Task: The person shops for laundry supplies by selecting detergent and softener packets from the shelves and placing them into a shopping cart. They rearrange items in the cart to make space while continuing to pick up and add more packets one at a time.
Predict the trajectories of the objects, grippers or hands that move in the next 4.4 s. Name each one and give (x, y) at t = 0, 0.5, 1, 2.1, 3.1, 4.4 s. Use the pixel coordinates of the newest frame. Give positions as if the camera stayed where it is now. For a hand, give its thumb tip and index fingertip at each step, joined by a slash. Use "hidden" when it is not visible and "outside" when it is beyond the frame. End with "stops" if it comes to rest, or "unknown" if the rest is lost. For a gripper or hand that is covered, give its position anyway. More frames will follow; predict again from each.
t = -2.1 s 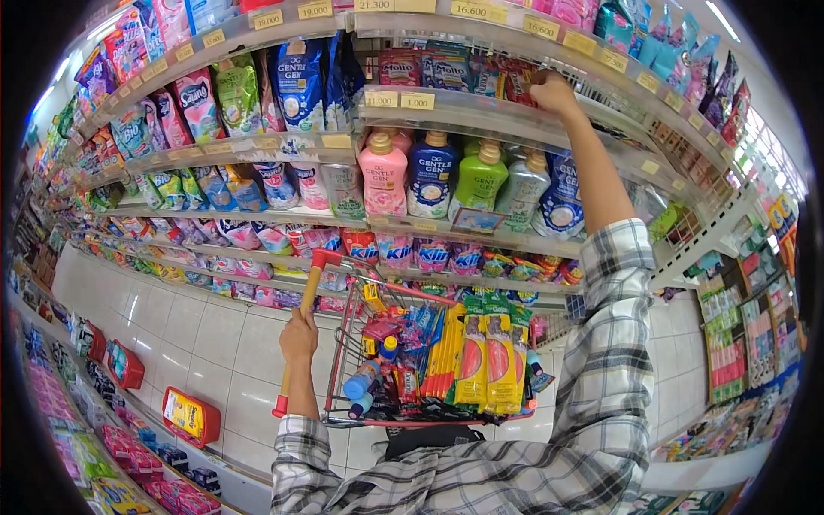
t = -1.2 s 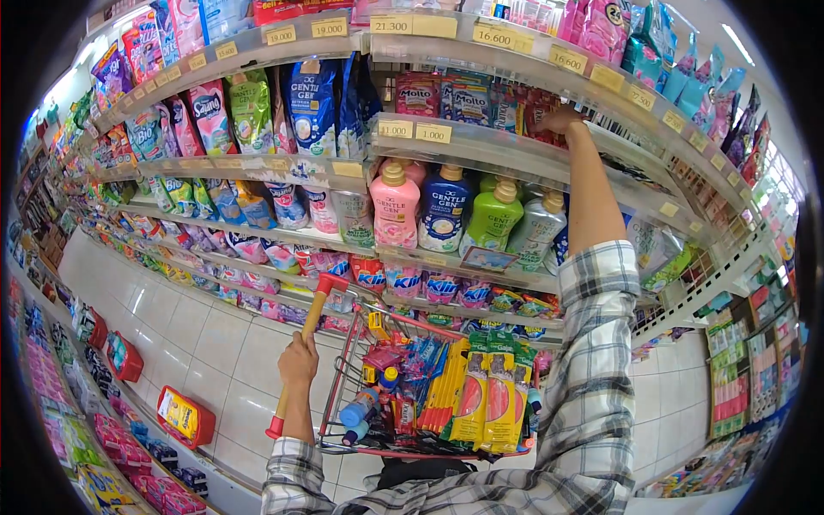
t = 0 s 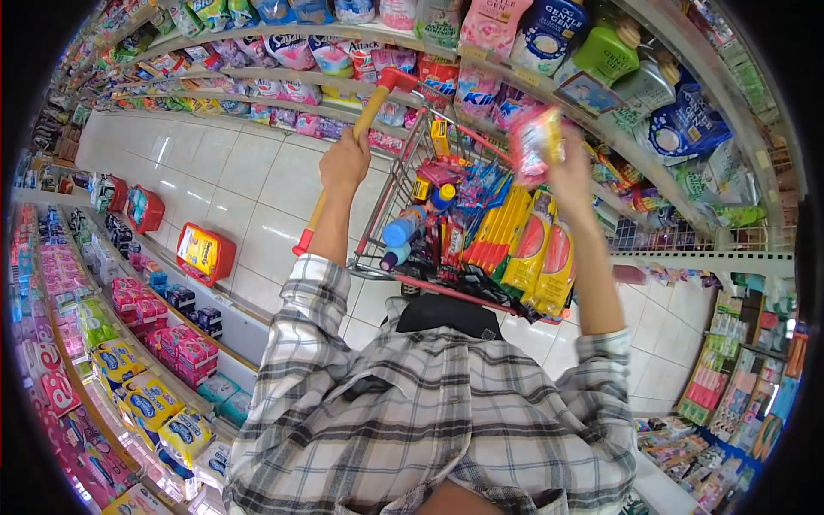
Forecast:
pink and yellow softener sachet: (536, 143) (438, 225) hidden hidden hidden hidden
red and yellow softener sachet: hidden hidden hidden outside (447, 199) (444, 210)
right hand: (541, 143)/(547, 130) (437, 226)/(449, 198) (589, 122)/(593, 116) (692, 4)/(698, 3) (456, 207)/(457, 193) (447, 212)/(452, 207)

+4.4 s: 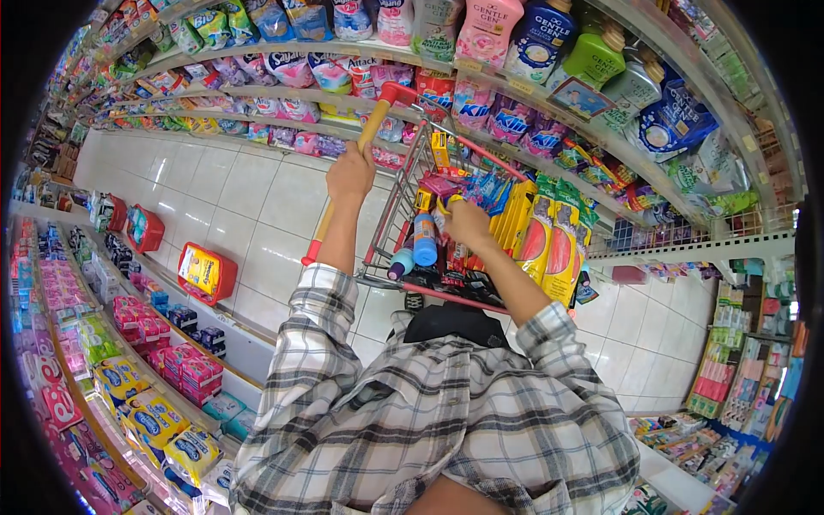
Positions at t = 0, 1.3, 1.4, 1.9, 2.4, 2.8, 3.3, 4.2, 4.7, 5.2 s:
dark softener sachet: hidden hidden hidden outside outside outside (498, 201) hidden hidden hidden
right hand: (448, 220)/(452, 216) (675, 117)/(675, 111) (704, 76)/(705, 70) (651, 0)/(658, 6) (662, 2)/(667, 4) (689, 19)/(688, 12) (513, 209)/(516, 205) (533, 174)/(537, 166) (656, 1)/(665, 5) (651, 7)/(663, 12)

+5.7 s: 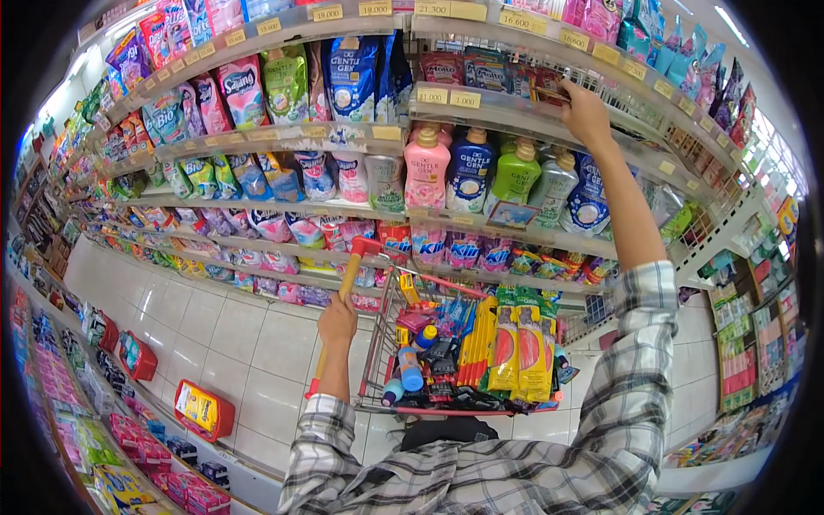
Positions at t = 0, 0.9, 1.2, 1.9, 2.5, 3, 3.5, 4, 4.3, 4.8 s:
dark softener sachet: (550, 88) (445, 354) (435, 358) (444, 355) (444, 355) (444, 355) (444, 355) hidden hidden hidden
magenta softener sachet: hidden hidden hidden hidden (580, 100) (573, 104) (462, 341) (440, 361) stops
right hand: (567, 102)/(562, 87) (455, 361)/(454, 354) (441, 384)/(442, 361) (592, 129)/(587, 125) (578, 117)/(589, 114) (584, 126)/(588, 116) (470, 348)/(471, 337) (447, 384)/(447, 379) (446, 390)/(446, 381) (450, 362)/(451, 348)

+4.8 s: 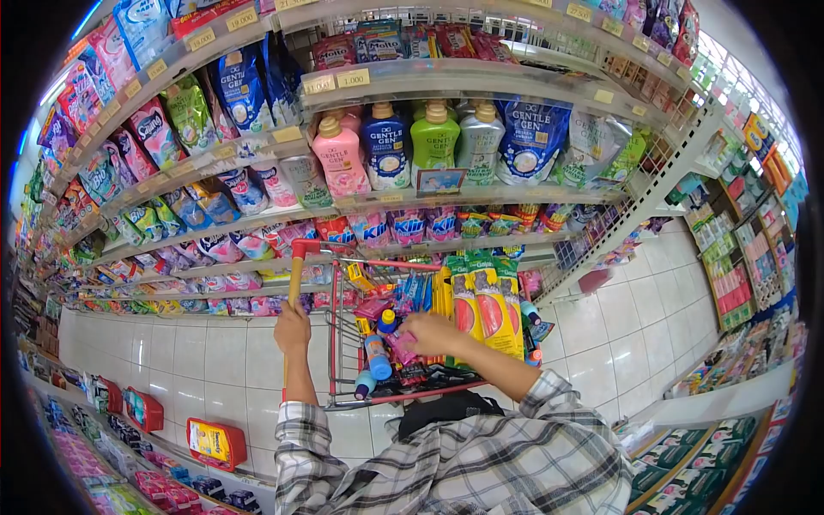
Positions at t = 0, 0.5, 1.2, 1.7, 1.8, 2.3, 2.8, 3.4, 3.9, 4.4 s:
blue softener sachet: hidden hidden (427, 43) (428, 36) (433, 56) (414, 295) (424, 296) hidden hidden hidden
right hand: (406, 346)/(405, 332) (486, 64)/(487, 61) (418, 64)/(440, 49) (436, 45)/(434, 32) (432, 50)/(429, 42) (420, 294)/(416, 280) (435, 287)/(435, 281) (422, 129)/(420, 126) (430, 52)/(446, 49) (436, 46)/(451, 41)

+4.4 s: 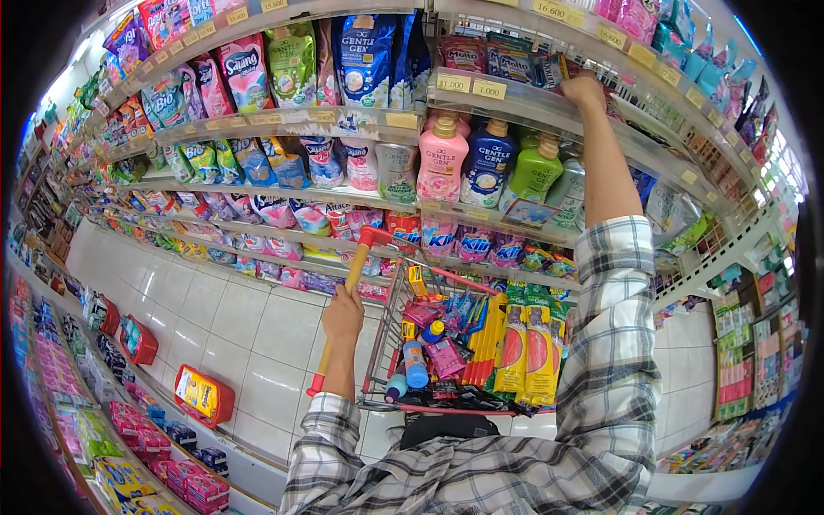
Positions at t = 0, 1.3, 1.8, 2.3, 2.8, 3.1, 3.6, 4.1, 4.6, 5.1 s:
blue softener sachet: (560, 70) (484, 308) (478, 315) hidden hidden hidden hidden hidden hidden hidden
blue softener sachet: hidden hidden hidden hidden (545, 72) (544, 71) (558, 64) (499, 277) (478, 307) hidden
right hand: (563, 83)/(576, 83) (499, 302)/(502, 295) (488, 316)/(487, 313) (543, 182)/(543, 179) (550, 83)/(560, 75) (550, 84)/(561, 77) (572, 78)/(572, 67) (509, 277)/(516, 272) (484, 305)/(490, 302) (523, 146)/(529, 148)

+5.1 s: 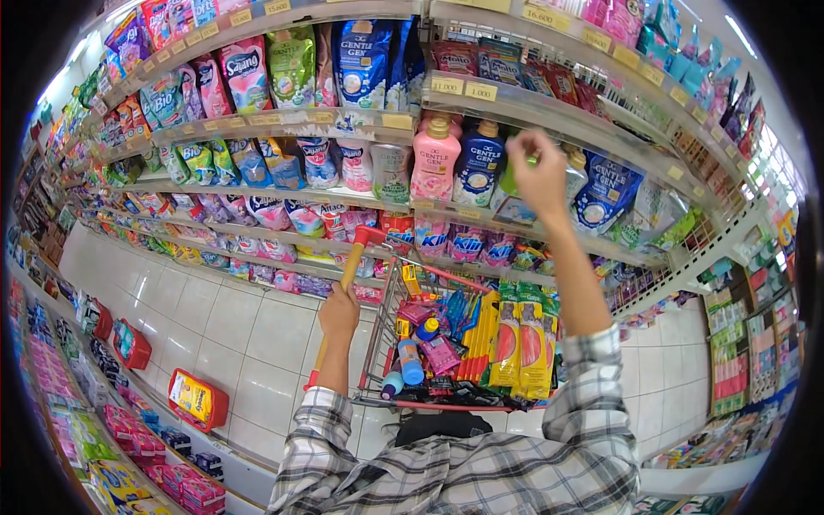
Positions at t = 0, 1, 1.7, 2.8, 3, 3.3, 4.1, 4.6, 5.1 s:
blue and white softener sachet: hidden hidden hidden hidden hidden hidden (443, 206) (411, 340) hidden
right hand: (513, 143)/(518, 145) (527, 70)/(536, 61) (419, 348)/(420, 339) (503, 72)/(515, 64) (494, 73)/(518, 69) (503, 76)/(519, 70) (472, 226)/(475, 217) (491, 367)/(488, 362) (578, 392)/(577, 392)

